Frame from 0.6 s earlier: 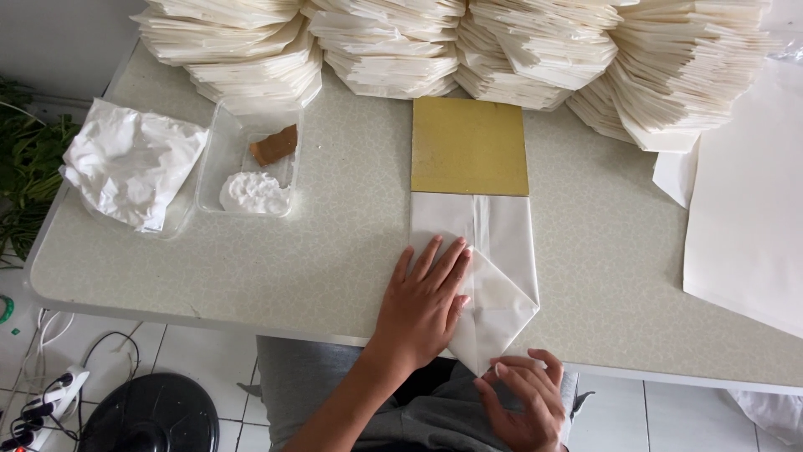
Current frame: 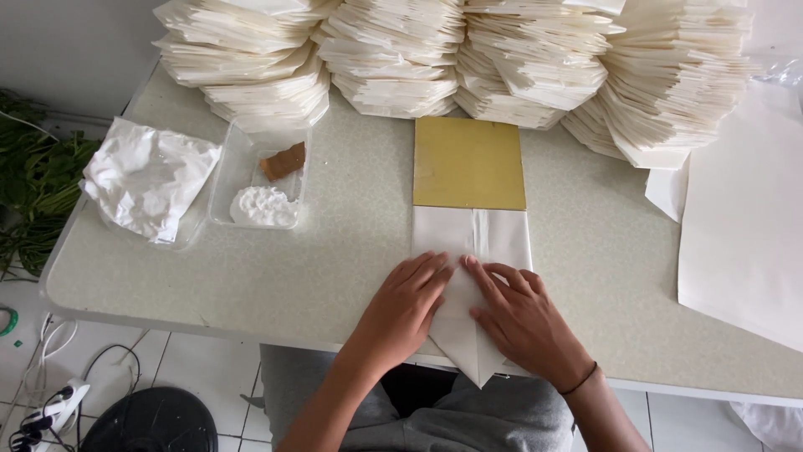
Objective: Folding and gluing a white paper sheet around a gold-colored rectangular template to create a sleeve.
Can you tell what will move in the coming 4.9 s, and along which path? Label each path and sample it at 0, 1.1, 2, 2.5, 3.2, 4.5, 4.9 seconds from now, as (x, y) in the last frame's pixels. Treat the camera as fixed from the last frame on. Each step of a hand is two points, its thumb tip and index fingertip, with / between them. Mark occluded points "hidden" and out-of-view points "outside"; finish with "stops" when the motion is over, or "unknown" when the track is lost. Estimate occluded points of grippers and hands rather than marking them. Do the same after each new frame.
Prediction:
gold rectangular template: (469, 163) (469, 163) (469, 163) (469, 163) (469, 163) (498, 171) (498, 172)
left hand: (441, 301)/(454, 270) (475, 369)/(476, 368) (485, 384)/(486, 383) (470, 353)/(469, 354) (465, 368)/(461, 370) (455, 317)/(452, 300) (453, 326)/(450, 300)
right hand: (474, 311)/(468, 261) (473, 306)/(477, 253) (479, 317)/(482, 266) (491, 330)/(490, 290) (482, 374)/(485, 341) (464, 351)/(465, 324) (461, 351)/(468, 316)

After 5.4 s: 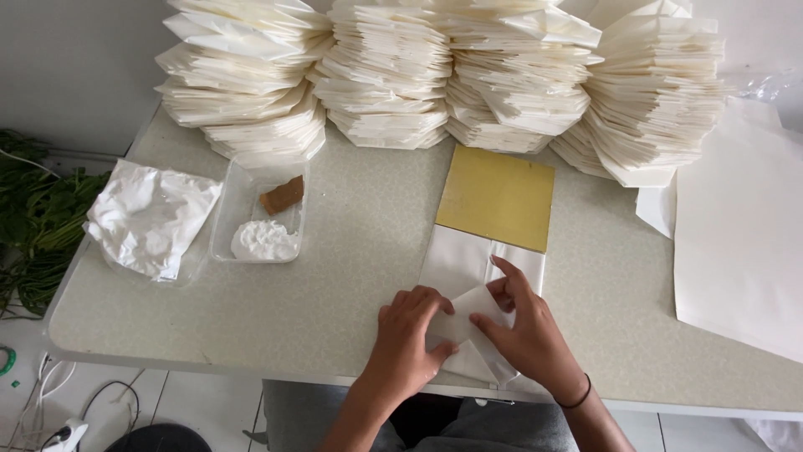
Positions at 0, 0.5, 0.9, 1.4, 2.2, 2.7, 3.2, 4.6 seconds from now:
gold rectangular template: (496, 198) (496, 198) (496, 198) (496, 198) (496, 198) (496, 198) (496, 198) (478, 194)
left hand: (455, 351)/(449, 314) (455, 352)/(459, 316) (454, 352)/(458, 324) (454, 352)/(453, 330) (456, 350)/(451, 324) (456, 348)/(454, 319) (457, 349)/(454, 331) (449, 393)/(463, 354)
right hand: (475, 319)/(492, 259) (481, 321)/(487, 268) (487, 324)/(492, 289) (487, 340)/(483, 311) (479, 326)/(475, 315) (476, 348)/(462, 340) (470, 345)/(485, 285) (493, 385)/(531, 334)

